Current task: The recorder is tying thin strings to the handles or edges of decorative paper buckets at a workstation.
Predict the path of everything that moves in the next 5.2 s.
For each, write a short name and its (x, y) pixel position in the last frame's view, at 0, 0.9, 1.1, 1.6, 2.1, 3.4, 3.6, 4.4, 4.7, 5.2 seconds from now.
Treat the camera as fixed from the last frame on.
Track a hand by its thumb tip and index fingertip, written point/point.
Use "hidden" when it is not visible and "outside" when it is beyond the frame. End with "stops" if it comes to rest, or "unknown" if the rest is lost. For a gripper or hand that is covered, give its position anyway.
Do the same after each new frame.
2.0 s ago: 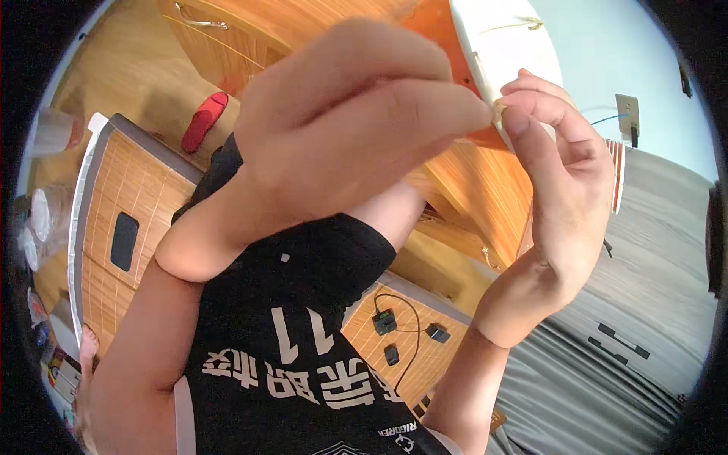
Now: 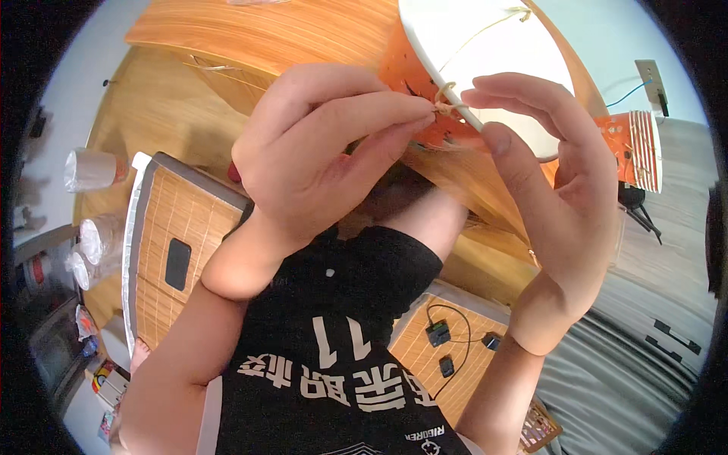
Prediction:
orange Halloween paper bucket: (472, 63) (465, 60) (459, 55) (464, 68) (462, 76) (486, 73) (492, 77) (477, 87) stops
tan twine string: (449, 97) (473, 98) (494, 97) (528, 144) (529, 165) (492, 165) (505, 168) (522, 168) (517, 163) (519, 159)
left hand: (405, 120)/(413, 103) (406, 121)/(418, 103) (408, 124)/(418, 108) (406, 120)/(413, 108) (381, 167)/(382, 137) (426, 125)/(427, 129) (429, 120)/(428, 121) (421, 156)/(421, 149) (408, 143)/(414, 138) (402, 153)/(407, 154)
right hand: (500, 129)/(491, 94) (513, 114)/(507, 104) (525, 112)/(522, 100) (525, 182)/(523, 175) (495, 206)/(506, 213) (429, 207)/(414, 205) (430, 213)/(417, 215) (450, 232)/(453, 219) (425, 176)/(424, 152) (439, 152)/(414, 130)

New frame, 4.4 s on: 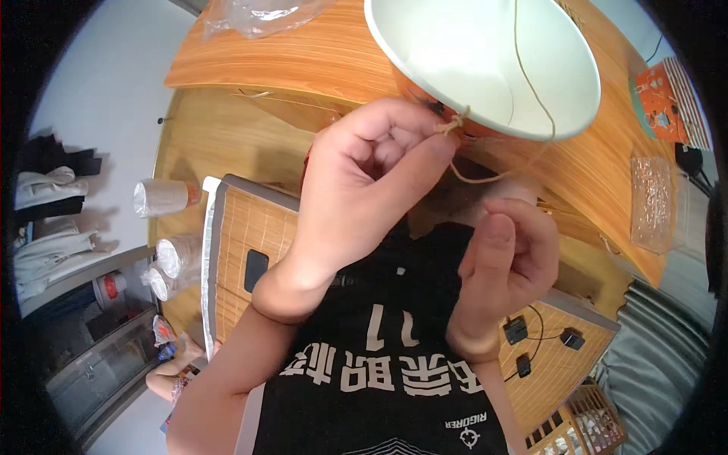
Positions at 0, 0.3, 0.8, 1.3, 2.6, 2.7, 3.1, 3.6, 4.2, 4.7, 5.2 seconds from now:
orange Halloween paper bucket: (480, 63) (481, 63) (482, 63) (442, 48) (441, 56) (438, 57) (438, 60) (446, 55) (465, 60) stops
tan twine string: (549, 136) (543, 131) (544, 127) (546, 103) (536, 106) (537, 105) (545, 103) (548, 101) (556, 113) stops
left hand: (444, 143)/(444, 136) (427, 134)/(434, 127) (422, 144)/(430, 144) (439, 179)/(441, 175) (446, 174)/(451, 162) (449, 177)/(454, 165) (449, 175)/(452, 154) (445, 141)/(442, 109) (453, 138)/(451, 120) (450, 144)/(448, 123) (452, 138)/(450, 126)
right hand: (489, 216)/(490, 202) (446, 161)/(443, 139) (453, 135)/(429, 120) (478, 132)/(437, 117) (479, 146)/(488, 133) (477, 151)/(492, 135) (482, 158)/(493, 143) (473, 155)/(481, 135) (489, 147)/(511, 137) (487, 139)/(504, 130) (472, 148)/(472, 133)

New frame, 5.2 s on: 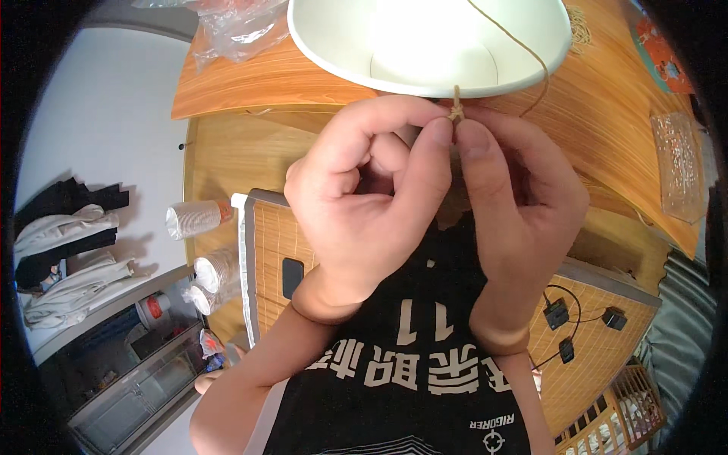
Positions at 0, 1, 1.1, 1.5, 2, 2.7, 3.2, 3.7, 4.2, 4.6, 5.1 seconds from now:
orange Halloween paper bucket: (428, 38) (430, 36) (433, 35) (446, 38) (473, 46) (505, 50) (478, 44) outside outside hidden hidden
tan twine string: (545, 72) (550, 68) (552, 67) (566, 73) (562, 75) (485, 90) (472, 100) (545, 64) (587, 19) hidden hidden
left hand: (439, 126)/(432, 114) (458, 134)/(436, 105) (460, 130)/(445, 108) (471, 120)/(464, 115) (441, 127)/(439, 109) (436, 157)/(444, 141) (409, 108)/(410, 109) (340, 110)/(343, 51) (376, 93)/(374, 71) outside unknown
right hand: (461, 134)/(460, 116) (467, 143)/(472, 121) (469, 142)/(473, 124) (464, 154)/(472, 138) (453, 156)/(458, 137) (448, 193)/(443, 162) (445, 201)/(436, 180) (578, 152)/(575, 117) (641, 54)/(651, 60) unknown

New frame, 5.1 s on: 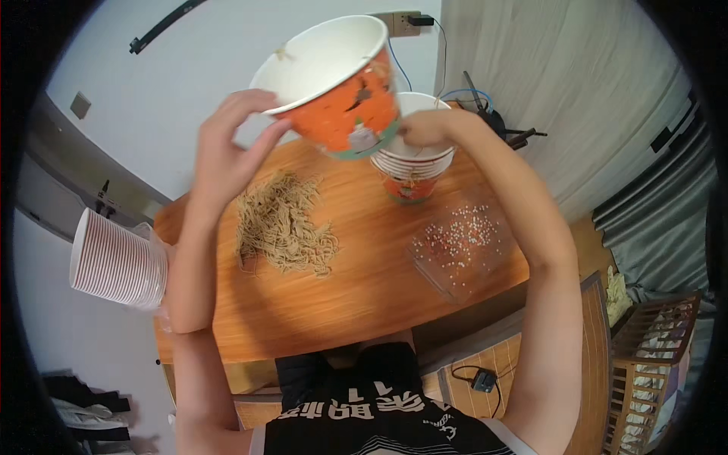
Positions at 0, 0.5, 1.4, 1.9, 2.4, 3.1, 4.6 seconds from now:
orange Halloween paper bucket: (336, 91) (377, 82) (416, 144) (403, 155) (396, 158) (376, 176) (376, 176)
tan twine string: (282, 53) (317, 60) (378, 125) hidden hidden hidden hidden
orange Halloween paper bucket: (86, 249) (86, 249) (86, 249) (86, 249) (86, 249) (86, 249) (44, 312)
left hand: (282, 124)/(273, 108) (388, 99)/(380, 90) (409, 189)/(409, 172) (140, 316)/(144, 311) (158, 376)/(162, 372) (118, 379)/(117, 374) unknown
right hand: (407, 140)/(395, 137) (420, 168)/(433, 168) (481, 157)/(471, 145) (418, 155)/(413, 130) (380, 141)/(376, 116) (353, 322)/(351, 315) (325, 379)/(328, 349)

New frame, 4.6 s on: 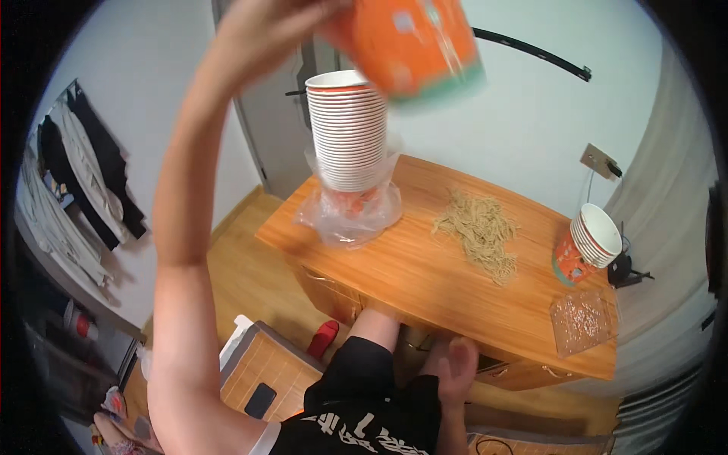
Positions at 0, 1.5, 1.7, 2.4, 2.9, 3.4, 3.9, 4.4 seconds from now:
orange Halloween paper bucket: (407, 40) (499, 268) (473, 274) (465, 285) (483, 285) (500, 278) (528, 286) (411, 254)
left hand: (353, 6)/(357, 2) (418, 223)/(435, 206) (408, 212)/(439, 216) (452, 238)/(465, 237) (443, 225)/(465, 234) (393, 222)/(412, 219) (388, 273)/(393, 262) (379, 291)/(363, 269)
right hand: (436, 360)/(463, 336) (479, 300)/(529, 290) (434, 305)/(512, 319) (452, 346)/(493, 331) (457, 315)/(517, 329) (514, 319)/(517, 290) (550, 334)/(521, 292) (482, 306)/(481, 296)

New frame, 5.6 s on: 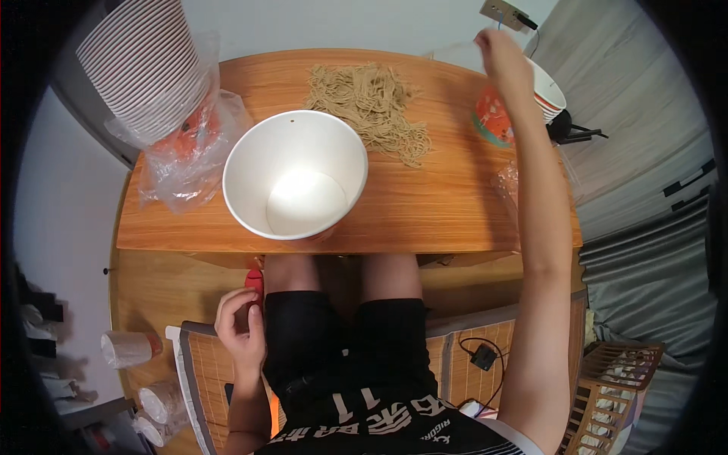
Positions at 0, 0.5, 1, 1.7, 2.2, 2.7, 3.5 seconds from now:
tan twine string: (438, 51) (495, 28) (596, 117) (501, 178) (501, 181) (484, 173) (239, 269)
left hand: (253, 304)/(250, 295) (318, 317)/(322, 308) (585, 123)/(576, 89) (561, 98)/(560, 100) (528, 74)/(526, 81) (512, 133)/(509, 130) (112, 275)/(124, 260)
right hand: (480, 41)/(484, 41) (606, 22)/(605, 20) (640, 90)/(635, 82) (523, 137)/(518, 121) (537, 137)/(526, 129) (523, 121)/(514, 120) (445, 41)/(447, 26)

